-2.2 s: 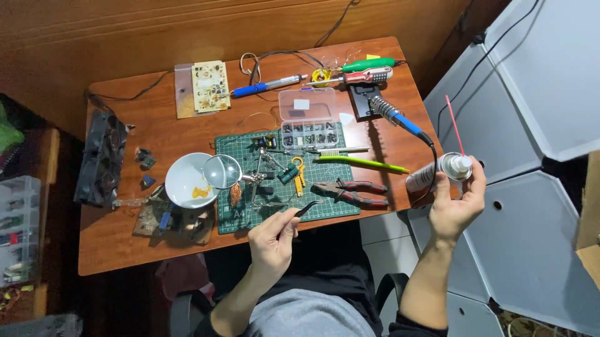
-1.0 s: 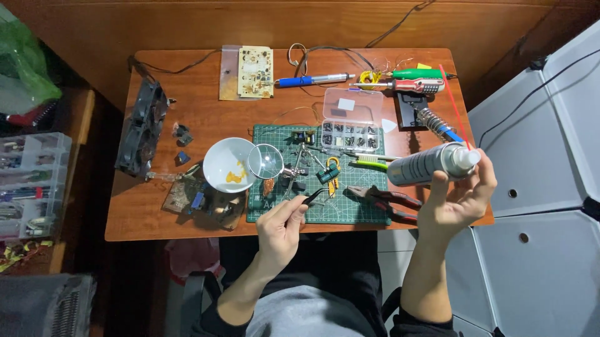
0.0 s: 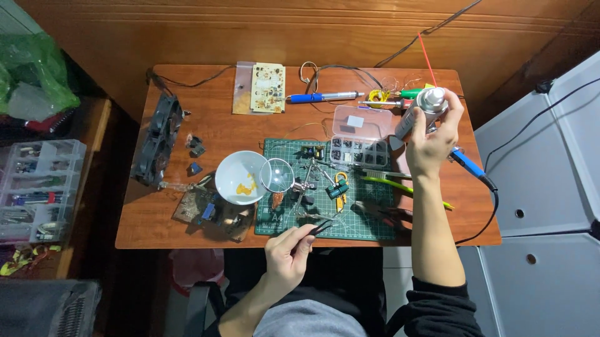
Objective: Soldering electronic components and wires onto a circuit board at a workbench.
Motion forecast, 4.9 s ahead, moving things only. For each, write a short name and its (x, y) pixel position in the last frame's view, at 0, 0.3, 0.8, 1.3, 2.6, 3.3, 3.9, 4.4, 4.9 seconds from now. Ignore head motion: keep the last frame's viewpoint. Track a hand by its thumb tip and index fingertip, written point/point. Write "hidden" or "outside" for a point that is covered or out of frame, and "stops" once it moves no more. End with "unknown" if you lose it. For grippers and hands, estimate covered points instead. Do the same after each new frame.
spray can with red straw: (420, 111) (420, 106) (415, 106) (358, 101) (188, 222) (148, 216) (137, 217) stops
black tweezers: (319, 228) (317, 227) (317, 230) (304, 223) hidden (130, 241) (193, 241) (256, 240) (237, 186)
left hand: (311, 237)/(316, 227) (308, 236)/(313, 227) (308, 238)/(314, 227) (302, 230)/(306, 219) (207, 230)/(182, 232) (172, 220)/(146, 241) (208, 272)/(217, 264) (262, 244)/(259, 228) (234, 191)/(230, 186)
right hand: (420, 107)/(440, 93) (421, 101)/(442, 87) (416, 100)/(436, 87) (370, 96)/(387, 75) (195, 276)/(194, 242) (130, 318)/(126, 304) (193, 281)/(191, 264) (272, 239)/(264, 231) (243, 269)/(236, 258)

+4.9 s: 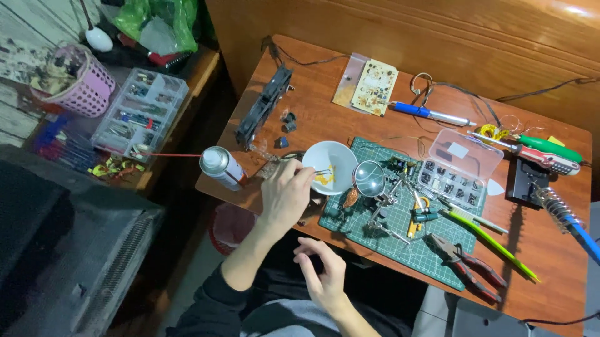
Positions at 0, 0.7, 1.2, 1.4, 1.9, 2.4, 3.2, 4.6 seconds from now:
black tweezers: (317, 172) (324, 169) (325, 168) (325, 167) (325, 168) (310, 174) (385, 235) (397, 241)
left hand: (313, 176)/(311, 170) (320, 174)/(319, 172) (322, 171)/(318, 172) (322, 169)/(318, 173) (321, 168)/(318, 171) (306, 173)/(306, 168) (379, 236)/(382, 234) (390, 241)/(395, 239)
right hand: (301, 253)/(299, 239) (305, 252)/(307, 236) (305, 254)/(307, 238) (305, 254)/(307, 238) (305, 255)/(307, 238) (326, 259)/(331, 243) (406, 252)/(421, 236) (416, 250)/(422, 251)

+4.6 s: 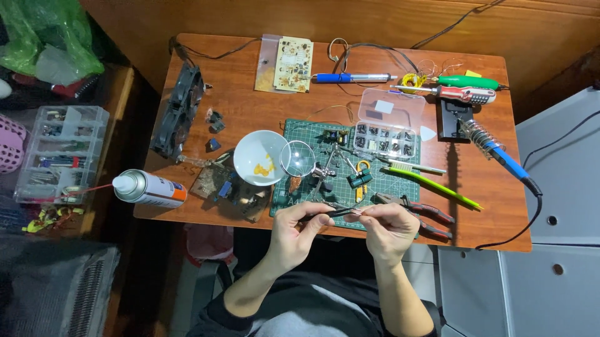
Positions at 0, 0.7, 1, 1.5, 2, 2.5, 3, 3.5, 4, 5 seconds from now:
black tweezers: (336, 213) (336, 214) (336, 213) (336, 212) (335, 210) (334, 201) (364, 202) (359, 196) (346, 192) (319, 195)
blue soldering iron: (501, 156) (501, 156) (501, 156) (501, 156) (501, 156) (501, 156) (501, 156) (500, 153) (517, 177) (457, 213)
left hand: (328, 215)/(334, 211) (329, 215)/(334, 212) (329, 214)/(333, 211) (328, 214)/(332, 211) (325, 211)/(330, 210) (323, 205)/(330, 202) (351, 208)/(357, 200) (348, 204)/(353, 195) (334, 198)/(338, 189) (314, 200)/(317, 190)
right hand: (357, 215)/(364, 214) (355, 218)/(362, 215) (356, 217)/(363, 213) (356, 215)/(363, 213) (355, 212)/(360, 207) (390, 205)/(391, 201) (484, 187)/(510, 179) (510, 168)/(515, 158) (545, 210)/(544, 197) (504, 234)/(494, 227)

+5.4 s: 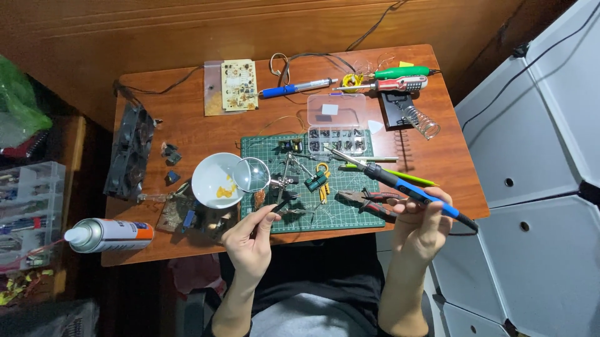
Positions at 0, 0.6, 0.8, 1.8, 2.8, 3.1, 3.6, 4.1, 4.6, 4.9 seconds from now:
black tweezers: (278, 207) (280, 210) (280, 211) (299, 203) (304, 197) stops
blue soldering iron: (403, 186) (394, 200) (391, 200) (398, 216) (401, 220) (395, 217) (391, 217) stops
left hand: (271, 214)/(273, 205) (273, 220)/(275, 209) (273, 220)/(275, 209) (290, 213)/(291, 205) (298, 202)/(299, 196) stops
right hand: (441, 206)/(427, 193) (419, 208)/(417, 204) (418, 210)/(416, 206) (423, 228)/(425, 224) (428, 233)/(429, 230) (419, 229)/(421, 226) (414, 230)/(417, 227) stops

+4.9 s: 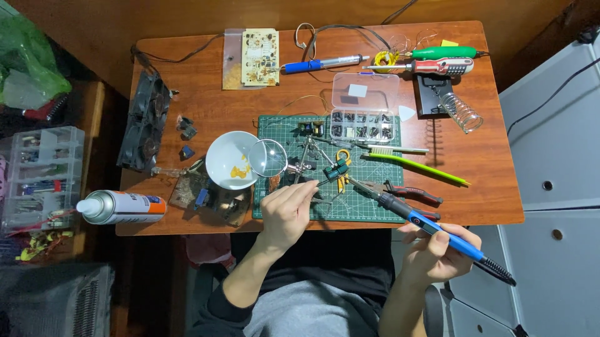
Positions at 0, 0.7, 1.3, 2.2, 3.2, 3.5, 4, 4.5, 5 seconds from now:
blue soldering iron: (413, 217) (414, 218) (442, 214) (423, 206) (431, 215) stops
right hand: (439, 230)/(441, 228) (440, 232)/(441, 228) (475, 226)/(467, 217) (454, 224)/(442, 210) (466, 232)/(453, 221) stops

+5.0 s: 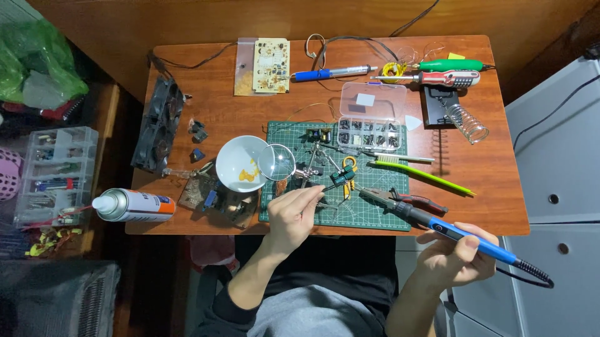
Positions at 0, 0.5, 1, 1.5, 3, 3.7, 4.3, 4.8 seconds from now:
blue soldering iron: (433, 223) (440, 225) (447, 230) (450, 234) (423, 218) stops
right hand: (469, 238)/(457, 230) (477, 238)/(462, 229) (485, 242)/(469, 228) (488, 245)/(476, 232) (453, 236)/(445, 224) (454, 237)/(442, 225) (455, 239)/(442, 227) (453, 239)/(446, 229)

